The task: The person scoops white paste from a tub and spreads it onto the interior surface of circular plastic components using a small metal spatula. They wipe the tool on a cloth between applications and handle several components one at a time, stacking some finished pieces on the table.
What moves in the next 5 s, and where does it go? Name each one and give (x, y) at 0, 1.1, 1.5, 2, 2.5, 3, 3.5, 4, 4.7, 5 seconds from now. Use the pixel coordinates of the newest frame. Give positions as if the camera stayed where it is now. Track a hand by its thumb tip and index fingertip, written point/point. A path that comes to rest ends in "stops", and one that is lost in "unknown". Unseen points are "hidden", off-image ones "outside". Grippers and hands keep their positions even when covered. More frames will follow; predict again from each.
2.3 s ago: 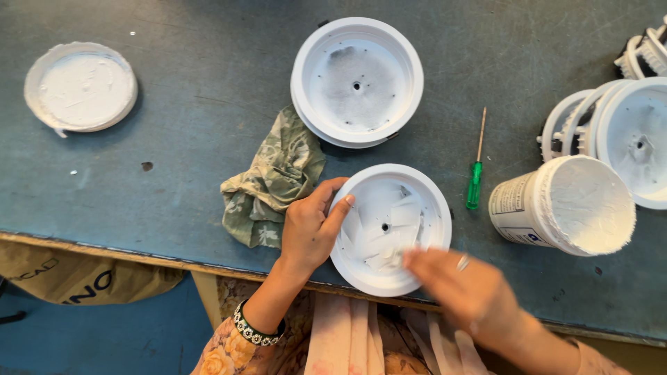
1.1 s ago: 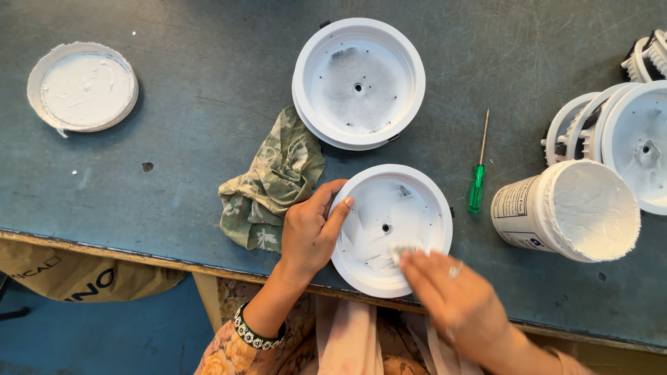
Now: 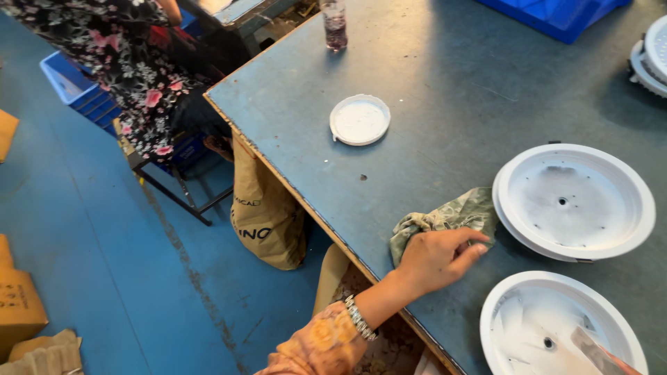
white round plastic housing: (561, 339) (561, 339) (561, 339) (561, 339) (561, 339) (561, 339) (565, 337) (531, 284) (525, 157) (525, 157)
white round plastic housing: (575, 200) (575, 200) (575, 200) (577, 195) outside outside outside outside outside outside
white round housing with grey interior: (565, 209) (565, 209) (565, 209) (563, 202) outside stops
small metal spatula: (592, 347) (589, 351) (576, 357) (531, 346) (555, 344) outside outside outside outside outside
left hand: (486, 249)/(487, 239) (474, 241)/(477, 231) (517, 196)/(514, 178) (520, 189)/(511, 178) (563, 215)/(563, 207) (456, 304)/(465, 268) (494, 306)/(494, 276) (472, 262)/(476, 239) (660, 281)/outside (647, 250)/outside
right hand: (587, 344)/(591, 331) outside/(608, 367) outside/(593, 370) (558, 370)/(548, 355) (572, 373)/(568, 356) outside outside outside outside outside

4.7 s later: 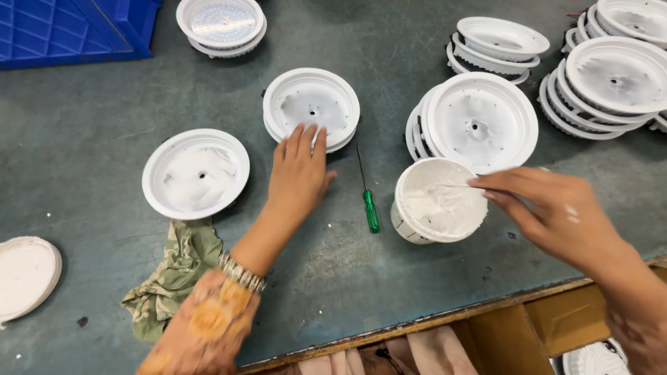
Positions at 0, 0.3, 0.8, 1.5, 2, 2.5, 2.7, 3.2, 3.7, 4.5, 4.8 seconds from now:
white round plastic housing: (312, 107) (315, 107) (299, 133) (296, 247) (327, 261) stops
small metal spatula: (464, 186) (461, 184) (456, 181) (450, 178) (421, 186) (301, 246) (303, 244) (316, 272) (292, 249) (310, 243) (337, 239)
left hand: (327, 173)/(318, 137) (317, 156)/(318, 142) (309, 172)/(297, 163) (283, 302)/(290, 290) (284, 276)/(272, 245) (286, 249)/(285, 239) stops
right hand: (489, 201)/(477, 183) (447, 212)/(435, 206) (433, 206)/(422, 207) (460, 171)/(453, 165) (459, 193)/(437, 177) (334, 251)/(305, 246) (333, 250)/(305, 244) (337, 302)/(314, 283) (321, 250)/(295, 245) (339, 250)/(316, 243) (367, 253)/(341, 243)

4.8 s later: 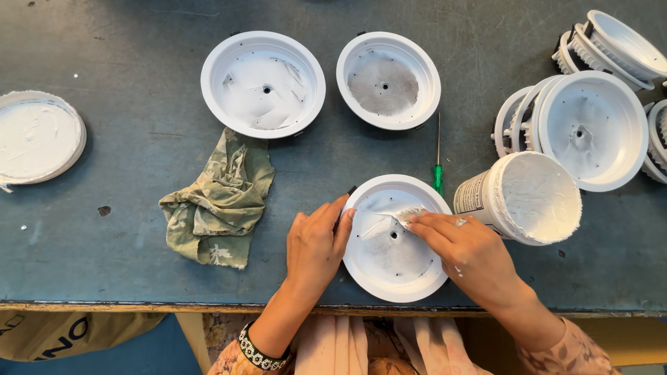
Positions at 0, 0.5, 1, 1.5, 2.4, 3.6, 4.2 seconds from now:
white round plastic housing: (396, 239) (398, 241) (399, 240) (400, 238) (402, 244) (376, 234) (373, 234)
small metal spatula: (409, 218) (415, 273) (399, 221) (401, 240) (412, 281) (392, 266) (353, 253)
left hand: (352, 212)/(350, 198) (354, 212)/(350, 198) (355, 211)/(350, 197) (355, 209)/(349, 197) (356, 214)/(351, 201) (323, 213)/(313, 199) (320, 212)/(312, 199)
right hand: (438, 242)/(414, 223) (451, 286)/(424, 264) (431, 234)/(407, 220) (434, 255)/(412, 242) (443, 304)/(418, 289) (424, 279)/(397, 273) (383, 273)/(354, 259)

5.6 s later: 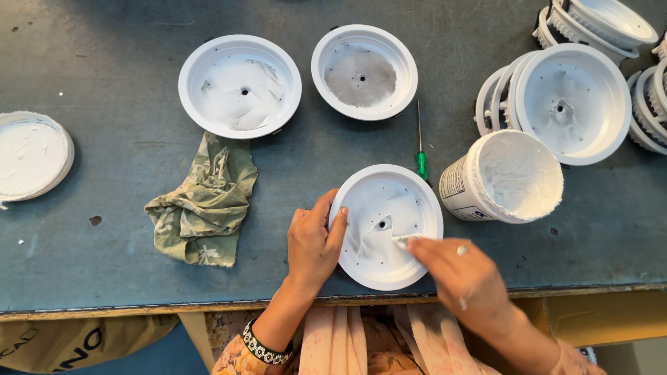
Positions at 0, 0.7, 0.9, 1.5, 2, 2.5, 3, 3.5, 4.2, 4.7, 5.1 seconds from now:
white round plastic housing: (386, 227) (383, 231) (379, 224) (310, 237) (310, 234) (348, 209) (359, 193) stops
small metal spatula: (405, 241) (403, 262) (413, 206) (366, 88) (368, 98) (366, 115) stops
green patterned cloth: (204, 204) (204, 204) (204, 204) (204, 204) (204, 204) (204, 204) (203, 211) (308, 247) (257, 341) (361, 341) (411, 366)
left hand: (346, 210)/(343, 193) (344, 213)/(339, 197) (335, 211)/(331, 194) (262, 240)/(250, 221) (258, 234)/(250, 217) (292, 220)/(285, 198) (223, 230)/(211, 204) (303, 271)/(306, 254) (216, 369)/(225, 319) (337, 331)/(335, 306) (376, 350)/(370, 319)
right hand: (436, 258)/(411, 239) (440, 272)/(412, 254) (439, 227)/(430, 209) (378, 114)/(365, 92) (360, 163)/(343, 122) (435, 242)/(436, 215) (302, 222)/(280, 181) (291, 245)/(277, 186) (321, 234)/(280, 193) (261, 296)/(230, 275) (259, 295)/(215, 268)

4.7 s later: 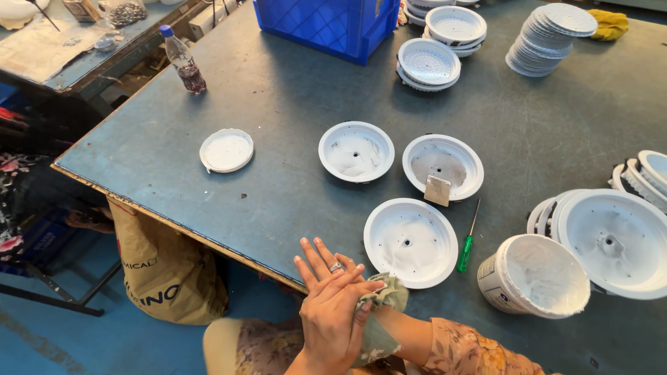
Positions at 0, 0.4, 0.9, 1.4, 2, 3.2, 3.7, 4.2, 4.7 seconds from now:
green patterned cloth: (379, 310) (406, 368) (265, 279) (399, 326) (260, 301) (294, 220) (290, 175) stops
left hand: (367, 295)/(370, 285) (386, 340)/(390, 321) (238, 269)/(250, 256) (410, 360)/(431, 348) (259, 259)/(273, 260) (308, 251)/(313, 218) (302, 242)/(301, 229) unknown
right hand: (315, 287)/(302, 259) (316, 279)/(302, 242) (356, 254)/(365, 211) (433, 266)/(444, 233) (286, 326)/(283, 281) (456, 355)/(459, 338) unknown

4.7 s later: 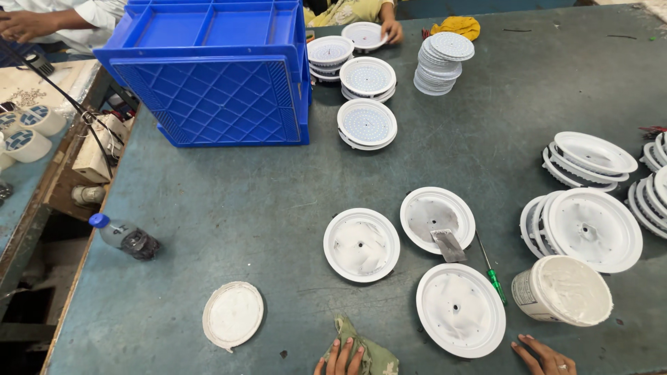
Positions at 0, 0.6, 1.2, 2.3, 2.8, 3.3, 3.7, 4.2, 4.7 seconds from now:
white tub of paste: (561, 291) (561, 291) (561, 291) (561, 291) (561, 291) (595, 294) (649, 316) outside outside
left hand: (364, 352)/(360, 342) (364, 354)/(360, 339) (362, 353)/(362, 344) (337, 344)/(336, 335) (344, 333)/(342, 316) (359, 332)/(360, 316) (354, 335)/(356, 319) (353, 338)/(354, 322) (360, 310)/(361, 297)
right hand: (519, 350)/(510, 333) (502, 369)/(504, 334) (503, 372)/(507, 335) (526, 346)/(518, 333) (521, 341)/(564, 326) (534, 300)/(597, 311) (572, 323)/(636, 335) (597, 310)/(629, 322) (599, 271)/(571, 259)

